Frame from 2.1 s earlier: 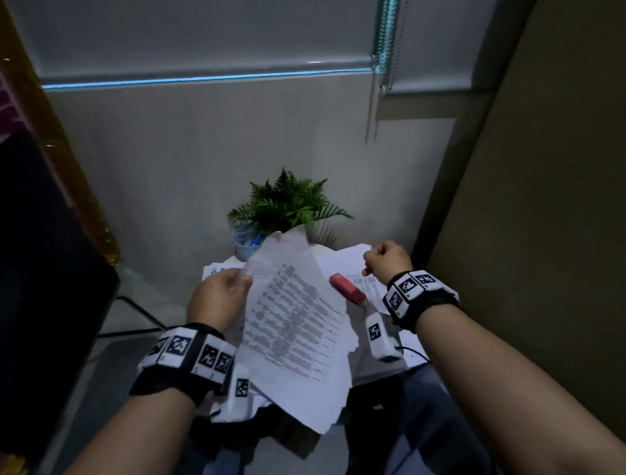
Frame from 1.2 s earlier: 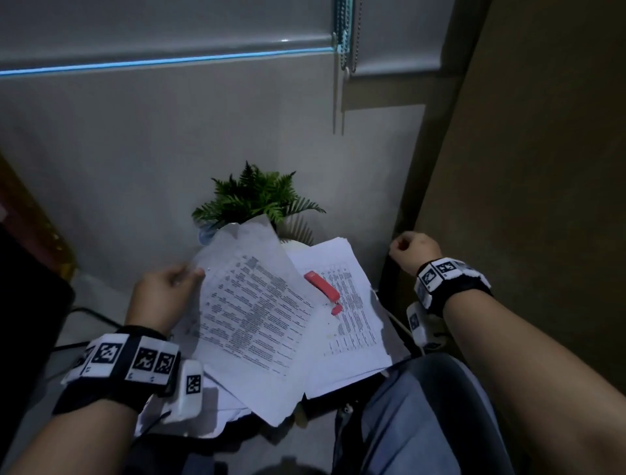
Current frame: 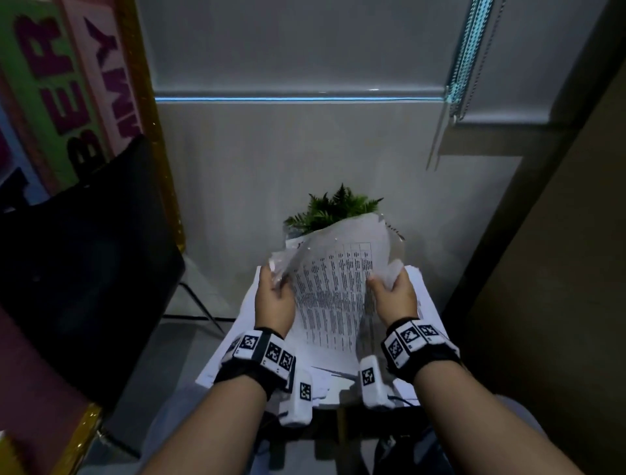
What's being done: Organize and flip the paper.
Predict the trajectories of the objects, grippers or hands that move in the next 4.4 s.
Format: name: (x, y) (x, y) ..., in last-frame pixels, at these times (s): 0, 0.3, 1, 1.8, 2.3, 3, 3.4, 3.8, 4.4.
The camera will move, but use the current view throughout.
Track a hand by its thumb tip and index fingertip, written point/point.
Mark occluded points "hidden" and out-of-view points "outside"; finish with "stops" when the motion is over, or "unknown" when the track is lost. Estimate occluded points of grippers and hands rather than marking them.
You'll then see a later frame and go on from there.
printed paper set marked I.T: (331, 294) (331, 282) (326, 275) (312, 278) (320, 271) (316, 296) (315, 298) stops
left hand: (286, 276)/(282, 264) (283, 254)/(285, 266) (284, 250)/(281, 237) (252, 268)/(225, 245) (258, 282)/(254, 268) (261, 292)/(253, 282) (257, 286)/(253, 284) (255, 290)/(253, 288) (337, 257)/(345, 248)
right hand: (372, 276)/(378, 272) (371, 277)/(373, 274) (380, 246)/(428, 213) (383, 258)/(379, 250) (379, 268)/(387, 255) (377, 280)/(384, 279) (379, 283)/(383, 277) (378, 285)/(381, 280) (362, 274)/(361, 268)

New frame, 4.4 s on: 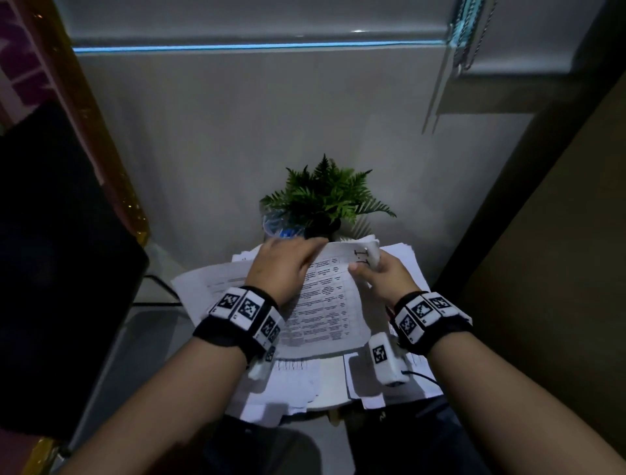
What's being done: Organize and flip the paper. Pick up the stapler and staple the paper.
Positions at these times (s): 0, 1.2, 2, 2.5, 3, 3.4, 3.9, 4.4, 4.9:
red stapler: hidden (423, 216) (445, 281) (437, 251) (431, 267) (387, 284) (411, 289) (404, 288) (353, 289)
printed paper set marked I.T: (298, 304) (302, 307) (303, 356) (312, 357) (299, 286) (325, 286) (373, 320) (381, 305) (381, 305)
printed paper set marked H.R: (284, 372) (284, 372) (284, 372) (284, 372) (284, 372) (284, 372) (276, 320) (278, 321) (271, 308)
left hand: (319, 252)/(329, 238) (288, 255)/(306, 226) (291, 276)/(324, 242) (321, 273)/(331, 239) (248, 231)/(250, 230) (265, 236)/(261, 230) (250, 318)/(234, 314) (259, 321)/(228, 306) (238, 288)/(233, 290)
right hand: (350, 266)/(348, 259) (383, 221)/(403, 203) (377, 199)/(382, 208) (384, 191)/(384, 201) (417, 218)/(406, 223) (377, 249)/(372, 265) (402, 280)/(409, 297) (399, 278)/(416, 299) (346, 273)/(347, 291)

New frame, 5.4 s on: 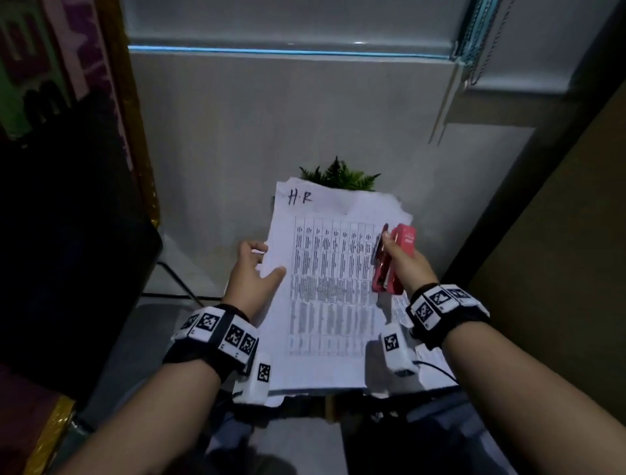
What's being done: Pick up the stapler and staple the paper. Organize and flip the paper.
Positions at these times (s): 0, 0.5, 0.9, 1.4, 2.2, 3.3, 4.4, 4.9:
red stapler: (393, 259) (350, 296) (316, 293) (306, 290) (306, 287) (309, 288) (391, 292) (391, 292)
printed paper set marked H.R: (331, 289) (325, 343) (323, 347) (321, 347) (319, 346) (322, 344) (328, 318) (325, 320)
left hand: (282, 265)/(269, 251) (288, 327)/(281, 317) (285, 325)/(297, 296) (288, 329)/(298, 296) (288, 329)/(296, 294) (289, 330)/(298, 295) (299, 261)/(295, 255) (305, 261)/(302, 259)
right hand: (384, 234)/(380, 253) (340, 298)/(358, 290) (308, 297)/(327, 287) (300, 296)/(310, 282) (303, 292)/(308, 289) (306, 292)/(310, 287) (320, 272)/(322, 276) (319, 273)/(319, 279)

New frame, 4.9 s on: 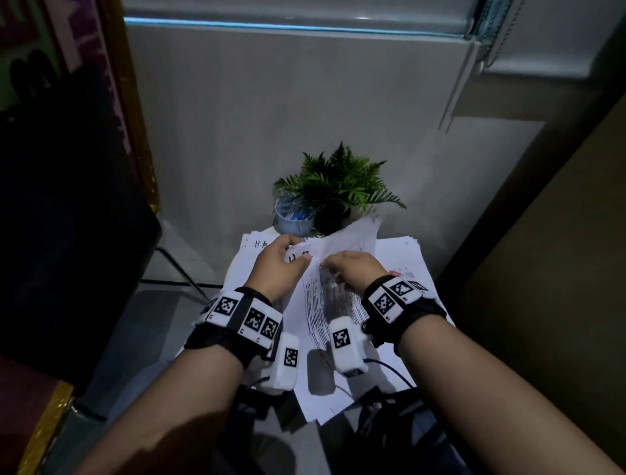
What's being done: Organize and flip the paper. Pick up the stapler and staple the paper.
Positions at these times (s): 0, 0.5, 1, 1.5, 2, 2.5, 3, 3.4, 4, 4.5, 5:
red stapler: (394, 273) (394, 273) (394, 273) (394, 273) (394, 273) (394, 273) (393, 291) (385, 262) (300, 280) stops
printed paper set marked H.R: (328, 313) (332, 309) (332, 305) (327, 327) (327, 320) (324, 322) (324, 327) (323, 332) (323, 339) stops
left hand: (308, 251)/(304, 249) (309, 246)/(308, 247) (313, 243)/(311, 239) (301, 252)/(294, 240) (284, 256)/(281, 251) (278, 262)/(277, 260) (270, 276)/(272, 272) (263, 297)/(274, 268) (268, 307)/(286, 288) (271, 307)/(288, 284) (273, 304)/(287, 283)
right hand: (322, 263)/(322, 270) (331, 258)/(329, 263) (329, 258)/(328, 260) (365, 237)/(360, 239) (464, 256)/(461, 266) (505, 277)/(496, 274) (388, 284)/(405, 276) (378, 259)/(394, 254) (300, 287)/(301, 267) (298, 291)/(294, 266) (289, 281)/(297, 268)

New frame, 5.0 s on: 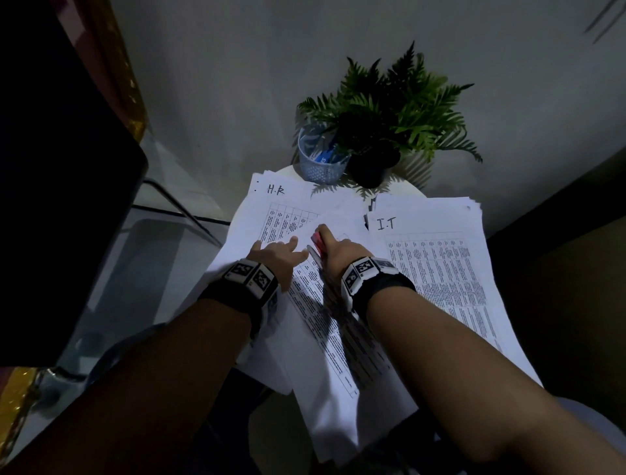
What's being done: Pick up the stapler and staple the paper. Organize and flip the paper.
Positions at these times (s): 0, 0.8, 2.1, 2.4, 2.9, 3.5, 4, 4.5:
red stapler: (319, 244) (316, 241) (403, 245) (413, 251) (444, 267) hidden hidden hidden
printed paper set marked H.R: (340, 323) (340, 323) (350, 310) (346, 307) (362, 326) (360, 339) (382, 324) (388, 335)
left hand: (286, 273)/(306, 246) (282, 278)/(306, 247) (303, 261)/(286, 232) (300, 239)/(299, 230) (318, 246)/(329, 242) (340, 207)/(333, 169) (355, 216)/(360, 206) (351, 220)/(356, 214)
right hand: (309, 247)/(320, 229) (315, 252)/(314, 224) (393, 243)/(413, 222) (383, 231)/(390, 220) (345, 249)/(345, 254) (363, 232)/(364, 246) (366, 230)/(375, 244) (364, 244)/(377, 263)

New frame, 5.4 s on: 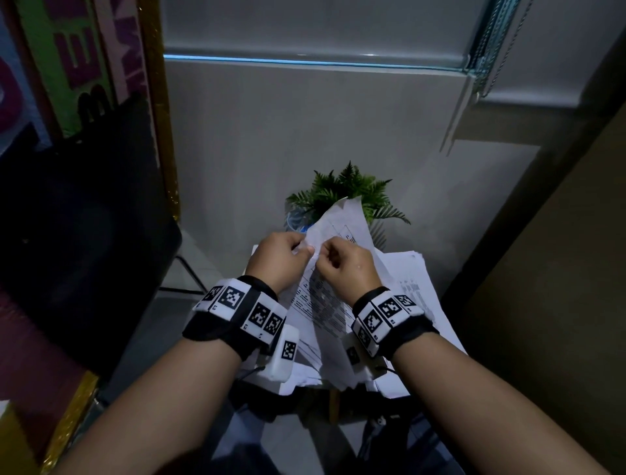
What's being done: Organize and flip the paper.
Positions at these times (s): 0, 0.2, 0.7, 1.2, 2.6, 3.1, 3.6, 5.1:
left hand: (310, 244)/(308, 248) (314, 251)/(312, 259) (312, 245)/(315, 244) (314, 246)/(311, 242) (315, 245)/(320, 239) (313, 249)/(318, 252) (318, 245)/(318, 240) (323, 249)/(323, 261)

